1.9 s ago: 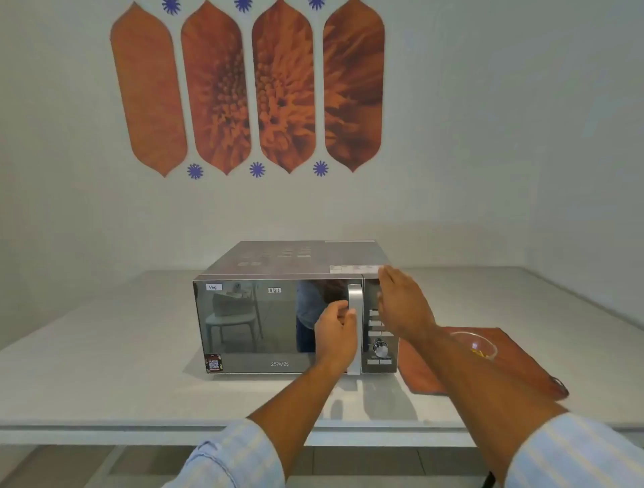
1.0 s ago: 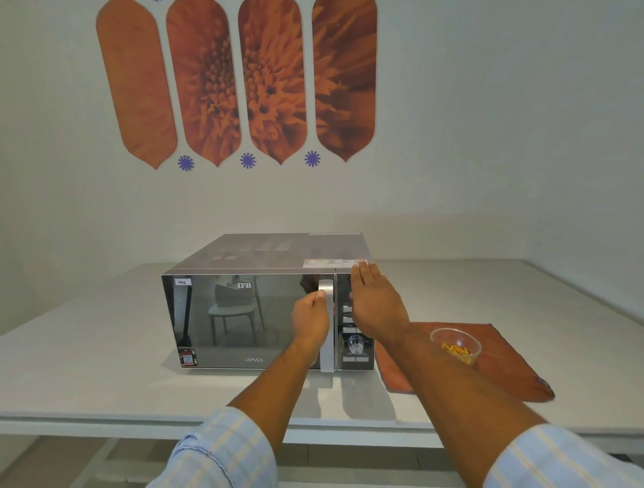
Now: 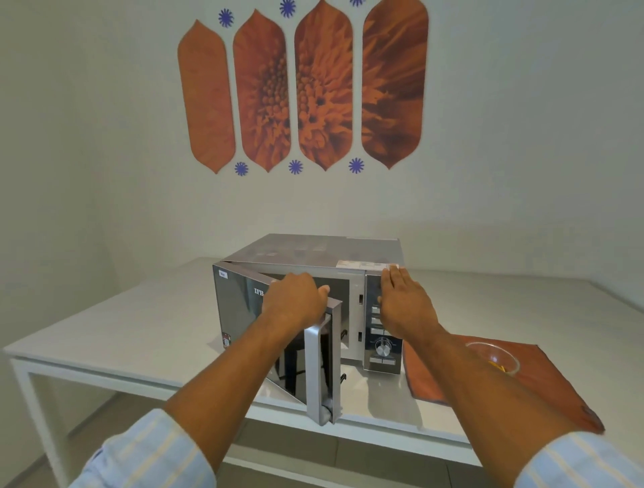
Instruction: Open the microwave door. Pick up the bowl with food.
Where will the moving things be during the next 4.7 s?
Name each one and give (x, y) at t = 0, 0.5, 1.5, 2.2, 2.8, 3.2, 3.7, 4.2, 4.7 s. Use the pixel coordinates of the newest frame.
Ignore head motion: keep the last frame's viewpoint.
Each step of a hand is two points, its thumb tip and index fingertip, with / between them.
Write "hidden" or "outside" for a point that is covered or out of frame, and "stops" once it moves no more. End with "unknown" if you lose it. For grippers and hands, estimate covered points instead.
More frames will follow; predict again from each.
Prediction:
microwave door with silver handle: (270, 336) (244, 350) (152, 362) (155, 375) stops
glass bowl of yellow food: (492, 360) (492, 360) (492, 360) (492, 360) (492, 360) (492, 360) (487, 361) (490, 362) (478, 363)
left hand: (327, 285)/(307, 305) (300, 295)/(269, 304) (217, 327)/(171, 334) (273, 286)/(239, 253) (409, 299)/(394, 269) (456, 338)/(446, 324) (465, 341)/(460, 338) (465, 335)/(479, 342) (447, 326)/(468, 341)
right hand: (380, 301)/(388, 269) (380, 303)/(388, 272) (372, 304)/(388, 270) (366, 306)/(386, 270) (418, 313)/(449, 287) (491, 344)/(524, 332) (511, 348)/(529, 347) (508, 354)/(501, 346) (502, 356)/(493, 348)

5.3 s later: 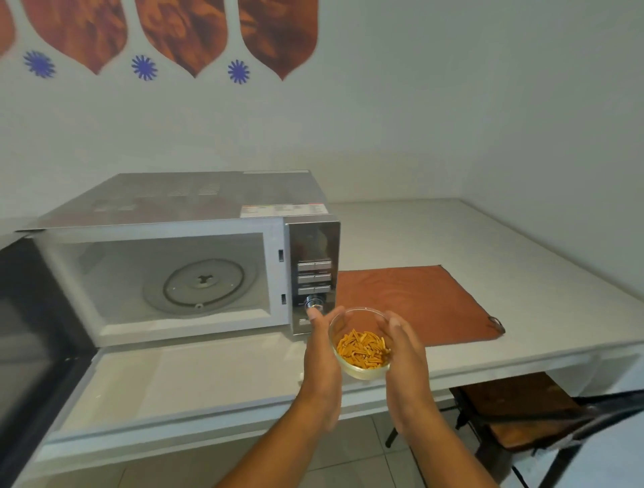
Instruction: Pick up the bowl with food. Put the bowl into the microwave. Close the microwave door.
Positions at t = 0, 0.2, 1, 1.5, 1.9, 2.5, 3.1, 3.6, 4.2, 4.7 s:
microwave door with silver handle: (30, 344) (30, 344) (30, 344) (30, 344) (30, 344) (30, 344) (30, 344) (30, 344) outside (121, 370)
glass bowl of yellow food: (362, 344) (320, 358) (193, 292) (199, 269) stops
left hand: (316, 309)/(349, 307) (264, 327)/(308, 319) (122, 266)/(175, 263) (140, 242)/(178, 249) (148, 241)/(178, 246) (134, 244)/(153, 251) (114, 296)/(108, 280) outside outside (162, 296)/(136, 327)
right hand: (393, 319)/(382, 308) (350, 331)/(340, 317) (217, 268)/(208, 271) (215, 246)/(211, 248) (214, 243)/(212, 245) (218, 238)/(232, 226) (194, 278)/(213, 249) (227, 235)/(256, 195) (273, 250)/(288, 217) (280, 248)/(286, 219)

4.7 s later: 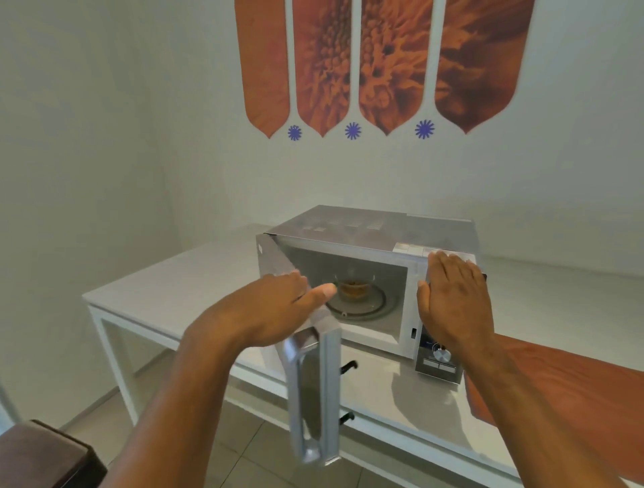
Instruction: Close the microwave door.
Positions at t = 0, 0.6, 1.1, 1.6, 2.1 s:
microwave door with silver handle: (292, 334) (320, 311) (325, 308) (329, 309) (332, 307)
left hand: (333, 286)/(311, 304) (358, 292)/(366, 252) (368, 283)/(375, 248) (367, 281)/(376, 248) (369, 280)/(378, 243)
right hand: (421, 283)/(434, 260) (426, 264)/(434, 274) (425, 267)/(432, 274) (423, 266)/(430, 270) (425, 276)/(434, 263)

